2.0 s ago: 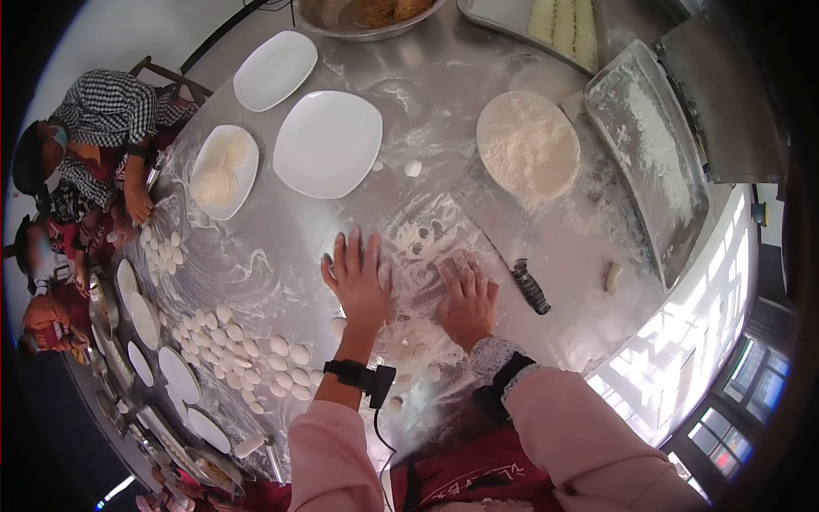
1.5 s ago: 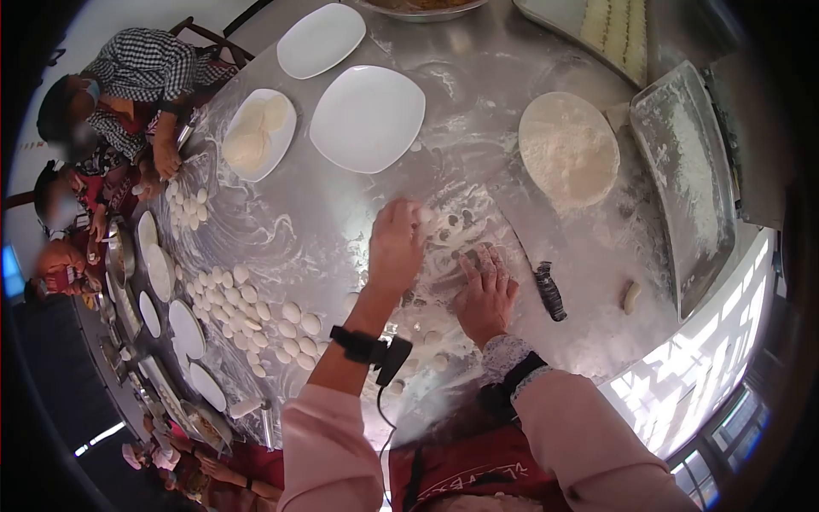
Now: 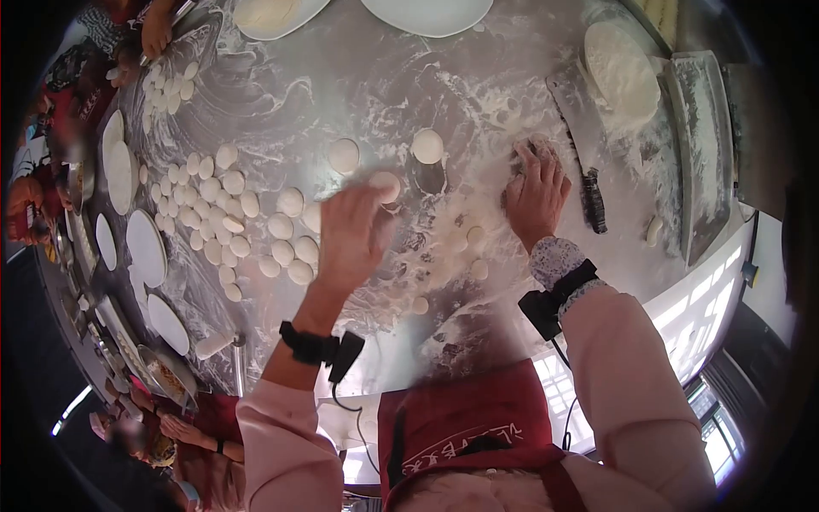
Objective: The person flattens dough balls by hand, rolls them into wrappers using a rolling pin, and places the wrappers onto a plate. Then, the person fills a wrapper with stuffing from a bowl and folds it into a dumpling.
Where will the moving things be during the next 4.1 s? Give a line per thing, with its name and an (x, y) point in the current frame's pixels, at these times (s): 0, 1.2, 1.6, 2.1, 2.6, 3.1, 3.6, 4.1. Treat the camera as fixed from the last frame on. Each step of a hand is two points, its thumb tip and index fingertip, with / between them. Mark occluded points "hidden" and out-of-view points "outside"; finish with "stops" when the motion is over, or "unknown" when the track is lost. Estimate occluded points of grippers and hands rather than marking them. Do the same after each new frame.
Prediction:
small dough piece: (475, 237) (475, 237) (359, 212) stops
small dough piece: hidden hidden hidden hidden (392, 180) (348, 172) (311, 166) (311, 166)
small dough piece: (479, 269) (479, 269) (479, 269) (479, 269) (479, 269) (479, 269) (479, 269) (323, 292)
left hand: (399, 220)/(387, 190) (443, 247)/(449, 218) (365, 223)/(350, 201) (396, 170)/(390, 126) (398, 185)/(393, 165) (327, 120)/(309, 87) (458, 269)/(459, 240) (326, 302)/(314, 292)

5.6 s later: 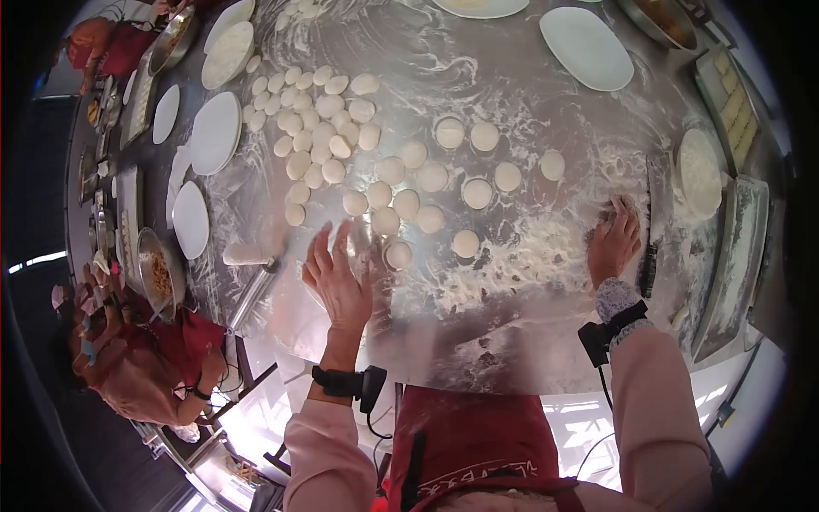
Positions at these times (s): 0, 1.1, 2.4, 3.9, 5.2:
steel rolling pin with white handle: (251, 298) (251, 298) (251, 298) (244, 372) (265, 366)
round dough wrapper: hidden hidden hidden (282, 317) (293, 334)
left hand: (370, 253)/(348, 231) (390, 227)/(377, 192) (276, 273)/(281, 257) (280, 320)/(287, 317) (287, 326)/(285, 319)
right hand: (603, 224)/(617, 198) (590, 192)/(608, 163) (414, 261)/(435, 231) (297, 366)/(291, 339) (297, 343)/(306, 339)

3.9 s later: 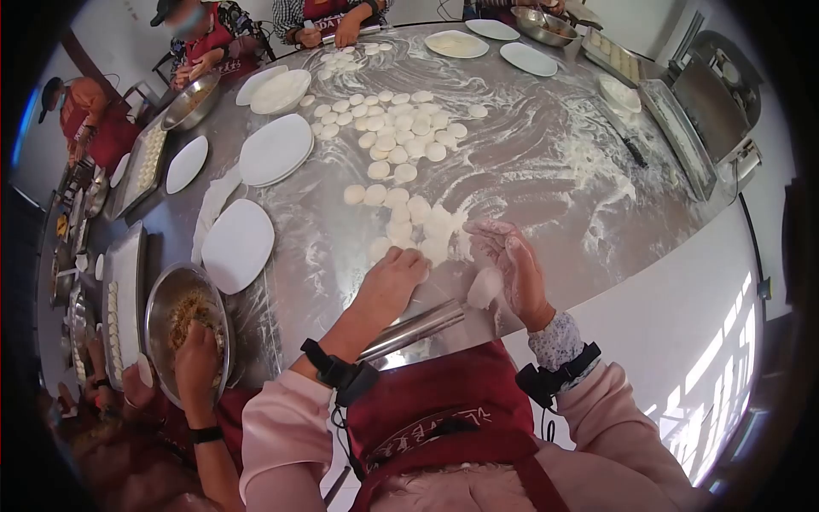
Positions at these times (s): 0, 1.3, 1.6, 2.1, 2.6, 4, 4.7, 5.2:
steel rolling pin with white handle: (412, 330) (423, 343) (412, 308) (412, 340) (415, 344) (400, 330) (410, 348) (412, 352)
round dough wrapper: (422, 273) (432, 308) (428, 286) (430, 303) (428, 305) (431, 315) (427, 305) (424, 307)
left hand: (418, 282)/(430, 267) (424, 296)/(416, 292) (422, 274)/(420, 269) (420, 290)/(417, 285) (418, 299)/(413, 296) (417, 282)/(418, 277) (415, 291)/(418, 285) (416, 289)/(416, 283)
right hand: (505, 242)/(479, 225) (468, 266)/(474, 260) (440, 233)/(449, 219) (454, 249)/(465, 239) (466, 262)/(475, 256) (440, 230)/(452, 220) (467, 263)/(478, 255) (469, 265)/(480, 260)

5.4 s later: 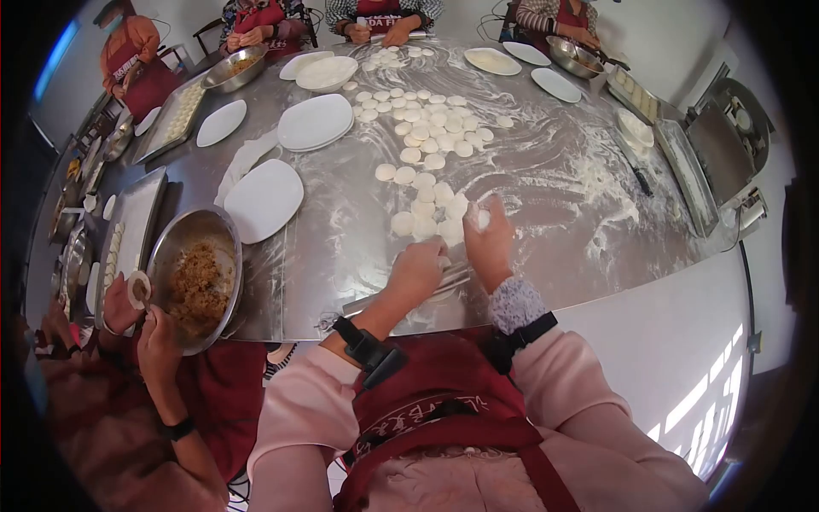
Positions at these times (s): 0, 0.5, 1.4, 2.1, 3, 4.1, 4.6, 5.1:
steel rolling pin with white handle: (403, 291) (409, 305) (407, 305) (408, 311) stops
round dough wrapper: (440, 278) (297, 188) (259, 181) stops
left hand: (440, 257)/(440, 253) (280, 201)/(263, 178) (312, 329)/(314, 325) (332, 329)/(315, 330) (320, 332)/(325, 322) (321, 332)/(319, 320) (317, 330)/(316, 320) (321, 339)/(318, 322)
right hand: (472, 213)/(481, 211) (483, 229)/(491, 225) (481, 228)/(488, 226) (491, 241)/(496, 244) (490, 239)/(495, 242) (359, 321)/(345, 310) (347, 336)/(334, 328) (347, 336)/(331, 322)

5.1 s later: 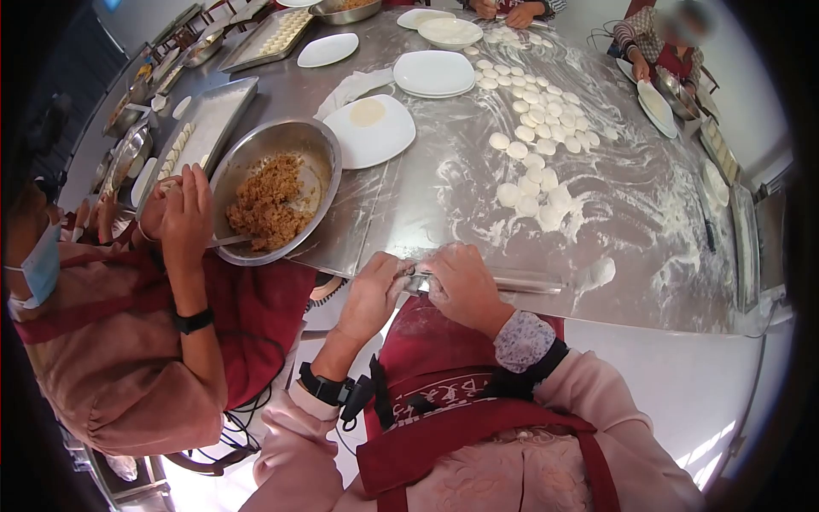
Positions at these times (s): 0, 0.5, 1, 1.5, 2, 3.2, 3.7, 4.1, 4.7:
steel rolling pin with white handle: (502, 280) (500, 280) (519, 281) (522, 284) (529, 288) (518, 281) (518, 290) (517, 277) (514, 272)
round dough wrapper: hidden hidden (547, 197) (531, 239) (543, 267) (548, 261) (542, 263) (549, 257) (548, 256)
left hand: (406, 283)/(410, 265) (383, 257)/(389, 238) (516, 212)/(517, 204) (507, 236)/(515, 221) (530, 262)/(529, 255) (535, 247)/(534, 240) (529, 245)/(528, 240) (534, 241)/(537, 237) (529, 245)/(531, 241)
right hand: (433, 288)/(423, 269) (495, 280)/(479, 265) (594, 253)/(594, 242) (590, 247)/(594, 243) (603, 243)/(601, 250) (589, 230)/(592, 230) (596, 236)/(598, 234) (589, 219)/(593, 217) (588, 218)/(594, 214)

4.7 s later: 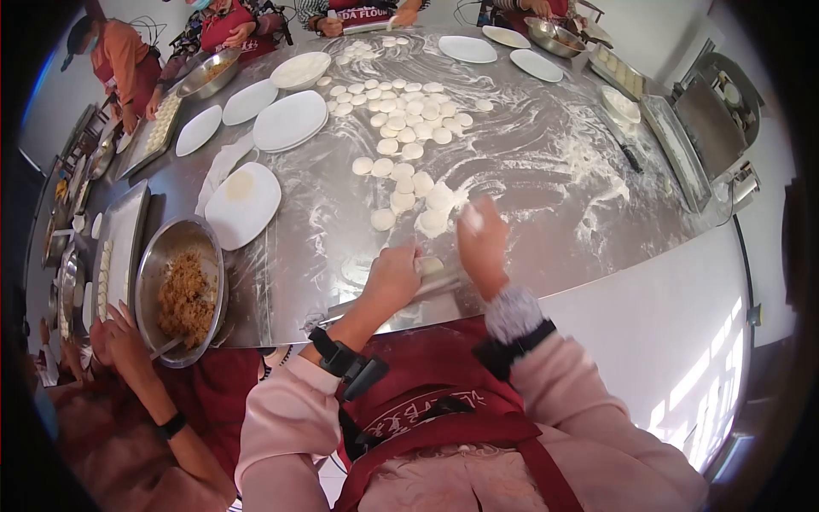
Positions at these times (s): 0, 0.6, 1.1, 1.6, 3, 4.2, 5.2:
steel rolling pin with white handle: (403, 294) (385, 284) (382, 286) (395, 310) (387, 281) (410, 304) (396, 287)
round dough wrapper: (429, 269) (429, 275) (422, 281) (243, 196) (234, 196) stops
left hand: (414, 260)/(416, 255) (421, 244)/(422, 238) (422, 249)/(422, 240) (248, 208)/(236, 196) (421, 251)/(418, 245) (410, 260)/(409, 257) (416, 255)/(415, 250)
right hand: (462, 212)/(469, 204) (445, 192)/(453, 184) (441, 188)/(450, 184) (473, 225)/(479, 222) (443, 191)/(450, 188) (467, 223)/(474, 218) (452, 198)/(460, 194)

